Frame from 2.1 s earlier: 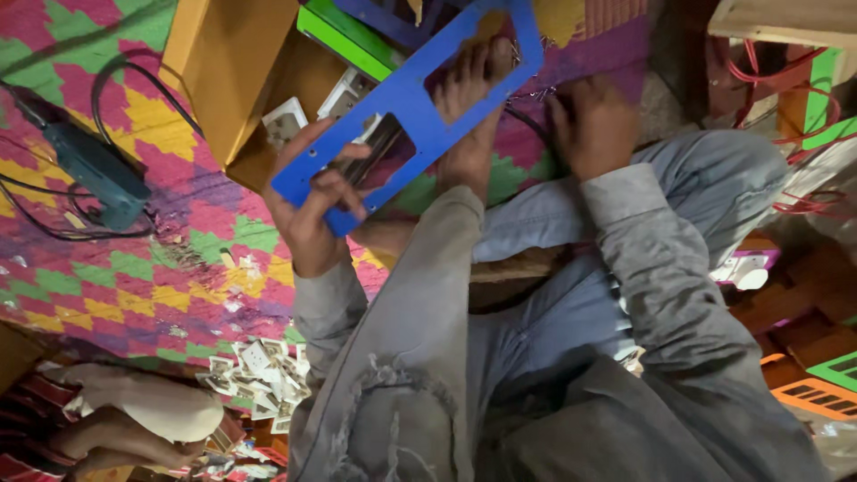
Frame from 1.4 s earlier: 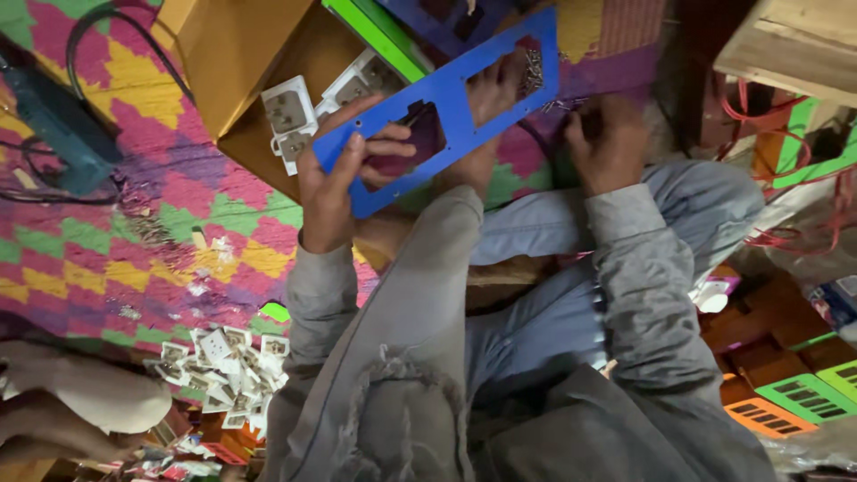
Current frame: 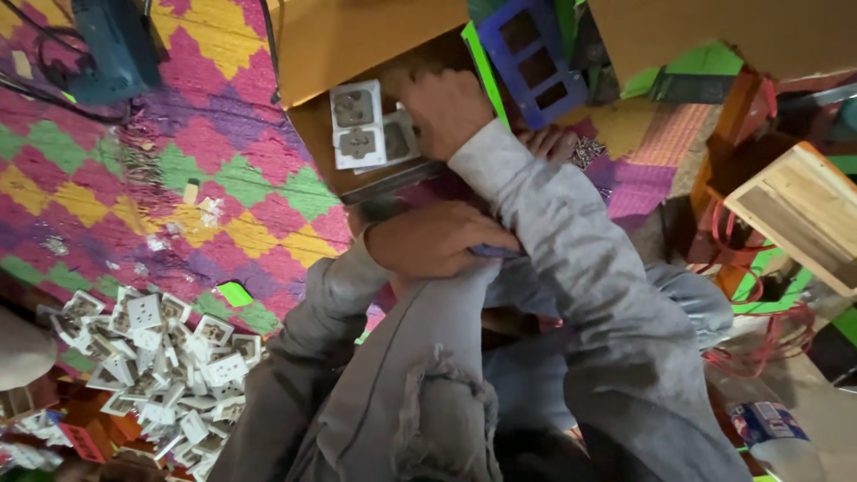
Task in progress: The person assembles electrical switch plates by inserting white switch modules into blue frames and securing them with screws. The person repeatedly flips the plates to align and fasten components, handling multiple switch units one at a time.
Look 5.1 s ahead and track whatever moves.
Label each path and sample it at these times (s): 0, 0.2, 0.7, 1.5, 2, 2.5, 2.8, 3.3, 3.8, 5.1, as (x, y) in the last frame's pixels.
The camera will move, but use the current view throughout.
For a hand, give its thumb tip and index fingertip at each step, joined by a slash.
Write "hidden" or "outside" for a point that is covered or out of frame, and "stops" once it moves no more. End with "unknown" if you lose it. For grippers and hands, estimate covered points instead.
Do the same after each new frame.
blue plastic switch frame: (493, 250) (518, 239) (585, 208) (595, 236) (601, 233) (592, 231) (589, 231) (636, 251) (632, 297) (589, 279)
white switch and socket module: hidden (420, 95) (613, 260) (621, 242) (555, 225) (547, 226) (545, 228) (556, 253) (564, 294) (549, 280)
left hand: (479, 259)/(516, 248) (491, 248)/(506, 236) (500, 139)/(537, 154) (517, 155)/(557, 184) (528, 156)/(570, 189) (524, 155)/(567, 184) (525, 154)/(568, 183) (557, 242)/(570, 228) (519, 244)/(585, 275) (540, 298)/(570, 258)
right hand: (404, 116)/(385, 77) (392, 122)/(423, 79) (677, 286)/(637, 223) (585, 283)/(658, 215) (545, 256)/(573, 195) (528, 255)/(561, 195) (525, 260)/(557, 202) (557, 278)/(600, 252) (573, 316)/(590, 322) (579, 290)/(596, 287)

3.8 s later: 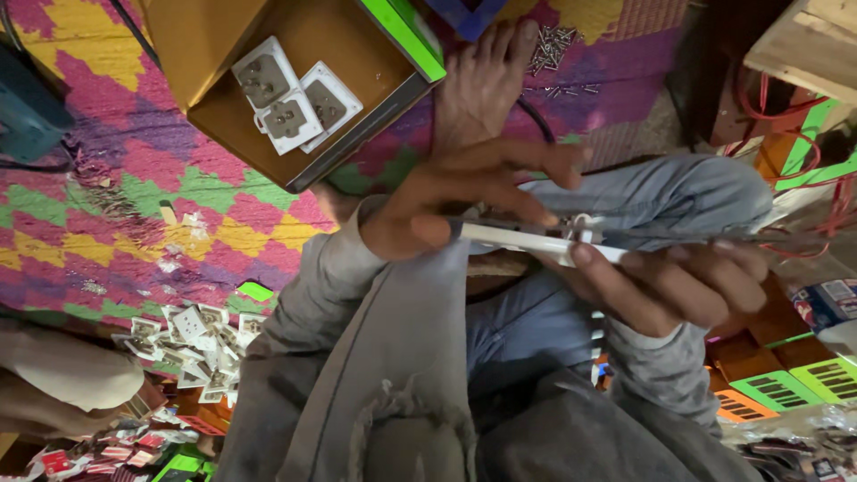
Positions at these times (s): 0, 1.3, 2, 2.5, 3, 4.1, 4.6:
blue plastic switch frame: (616, 236) (576, 211) (534, 175) (555, 149) (564, 139) (526, 126) (517, 152)
white switch and socket module: (538, 244) (533, 219) (548, 147) (555, 101) (572, 81) (541, 112) (516, 123)
left hand: (422, 231)/(546, 225) (516, 252)/(542, 194) (495, 152)/(519, 99) (569, 191)/(522, 41) (572, 182)/(507, 30) (556, 173)/(525, 52) (510, 110)/(506, 51)
right hand: (563, 258)/(581, 264) (571, 222)/(590, 214) (547, 196)/(575, 127) (605, 145)/(565, 111) (611, 142)/(573, 98) (518, 190)/(570, 114) (535, 167)/(564, 139)

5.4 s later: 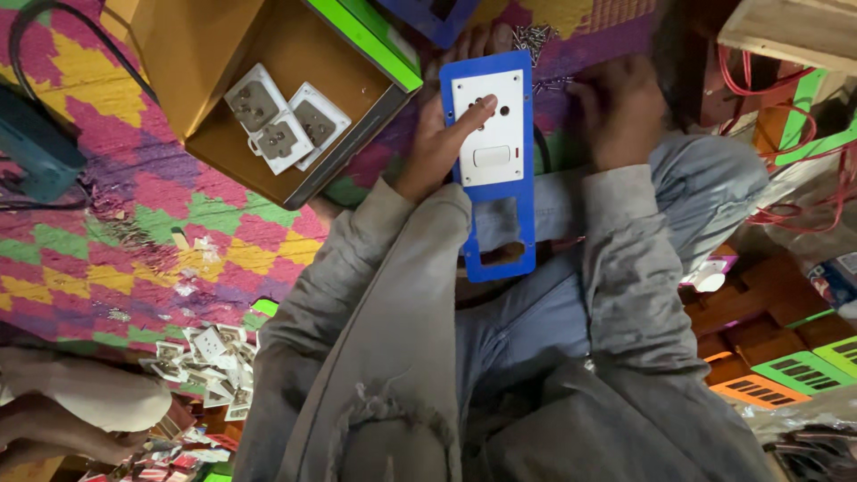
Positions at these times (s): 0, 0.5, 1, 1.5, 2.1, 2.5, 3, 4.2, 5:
white switch and socket module: (489, 127) (498, 126) (510, 137) (512, 137) (511, 139) stops
small metal screw: hidden hidden (568, 109) (550, 100) (545, 93) (547, 91) hidden hidden hidden
left hand: (502, 89)/(505, 88) (521, 88)/(517, 55) (525, 120)/(531, 90) (520, 128)/(527, 98) (527, 127)/(528, 87) (527, 122)/(529, 83) (523, 124)/(530, 86) (509, 99)/(518, 68) (508, 99)/(521, 63)
right hand: (578, 82)/(591, 74) (581, 96)/(580, 68) (575, 122)/(601, 98) (556, 106)/(588, 92) (553, 98)/(565, 89) (551, 103)/(561, 90) (552, 106)/(573, 66) (543, 101)/(549, 69) (540, 101)/(549, 70)

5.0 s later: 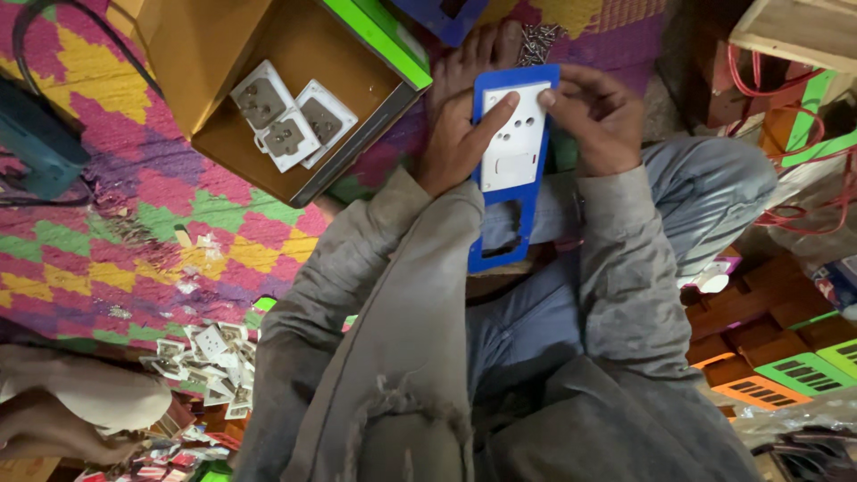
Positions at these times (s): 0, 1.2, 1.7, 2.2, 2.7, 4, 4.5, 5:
blue plastic switch frame: (510, 167) (511, 173) (509, 173) (524, 164) (536, 176) (368, 105) (353, 108) (358, 133)
white switch and socket module: (513, 137) (515, 142) (512, 139) (527, 123) (541, 125) (466, 103) (453, 110) (458, 121)
small metal nut: hidden hidden hidden hidden hidden hidden (539, 86) (516, 83)
left hand: (518, 98)/(531, 62) (530, 108)/(531, 66) (518, 92)/(524, 57) (547, 185)/(535, 51) (533, 211)/(573, 70) (357, 89)/(489, 56) (350, 85)/(480, 52) (364, 126)/(456, 68)
right hand: (549, 100)/(558, 69) (553, 104)/(560, 80) (549, 96)/(555, 74) (570, 87)/(575, 66) (584, 72)/(586, 52) (571, 44)/(574, 37) (553, 88)/(569, 77) (524, 94)/(533, 75)

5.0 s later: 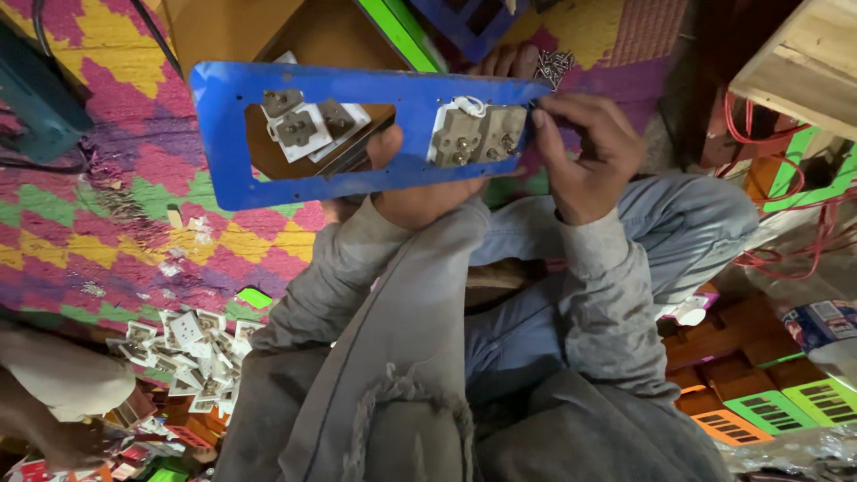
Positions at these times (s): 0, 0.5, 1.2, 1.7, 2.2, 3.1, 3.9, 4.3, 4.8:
blue plastic switch frame: (382, 134) (382, 113) (382, 110) (380, 111) (379, 112) (517, 128) (550, 174) (478, 195) (411, 103)
white switch and socket module: (478, 134) (478, 133) (476, 133) (474, 134) (475, 132) (512, 125) (539, 138) (436, 184) (346, 110)
small metal screw: hidden hidden hidden hidden hidden hidden (559, 82) (442, 81) (287, 81)
left hand: (388, 127)/(482, 85) (380, 112)/(484, 70) (373, 104)/(483, 69) (369, 101)/(487, 70) (364, 101)/(489, 51) (531, 196)/(533, 66) (528, 144)/(528, 83) (413, 193)/(416, 164) (328, 119)/(307, 93)
right hand: (539, 117)/(550, 100) (539, 113)/(553, 103) (533, 125)/(548, 116) (543, 131)/(549, 118) (543, 126)/(565, 87) (701, 156)/(617, 103) (588, 191)/(589, 141) (627, 160)/(630, 157) (553, 124)/(569, 118)

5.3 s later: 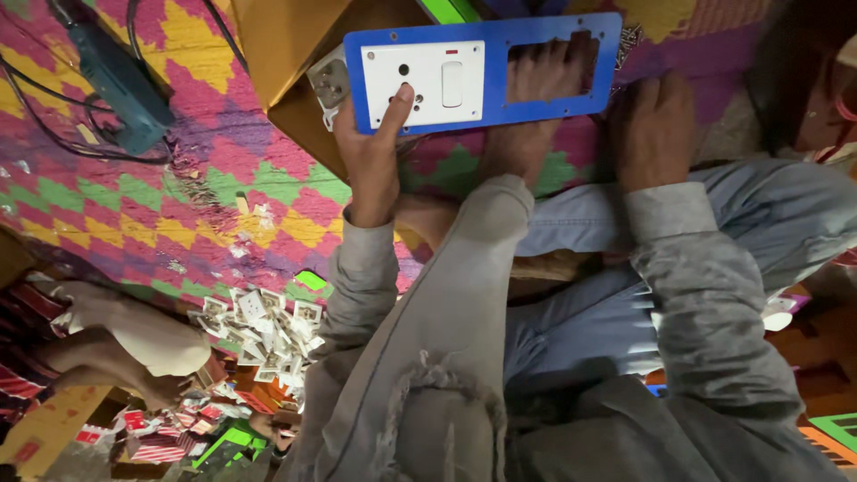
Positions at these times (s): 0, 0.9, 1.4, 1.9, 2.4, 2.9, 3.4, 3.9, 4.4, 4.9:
blue plastic switch frame: (485, 74) (501, 84) (528, 93) (532, 97) (542, 101) (544, 93) (628, 103) (583, 107) (546, 97) (547, 90)
white switch and socket module: (423, 84) (433, 94) (464, 105) (465, 112) (480, 120) (478, 101) (626, 66) (589, 56) (548, 41) (552, 33)
small metal screw: (370, 55) (375, 63) (402, 74) (400, 85) (420, 98) (416, 67) hidden hidden hidden hidden
small metal screw: hidden (484, 154) (518, 146) (527, 148) (522, 152) hidden hidden hidden hidden hidden
left hand: (403, 91)/(399, 83) (411, 101)/(397, 83) (439, 147)/(404, 84) (452, 149)/(407, 96) (473, 160)/(420, 101) (459, 116)/(440, 84) (555, 145)/(537, 76) (585, 142)/(609, 110) (556, 113)/(565, 81) (536, 117)/(561, 67)
right hand: (629, 91)/(640, 85) (503, 162)/(498, 144) (550, 159)/(533, 147) (548, 156)/(546, 151) (541, 156)/(536, 147) (557, 150)/(535, 129) (678, 141)/(672, 119) (633, 132)/(626, 118) (597, 118)/(608, 120) (621, 66)/(617, 50)

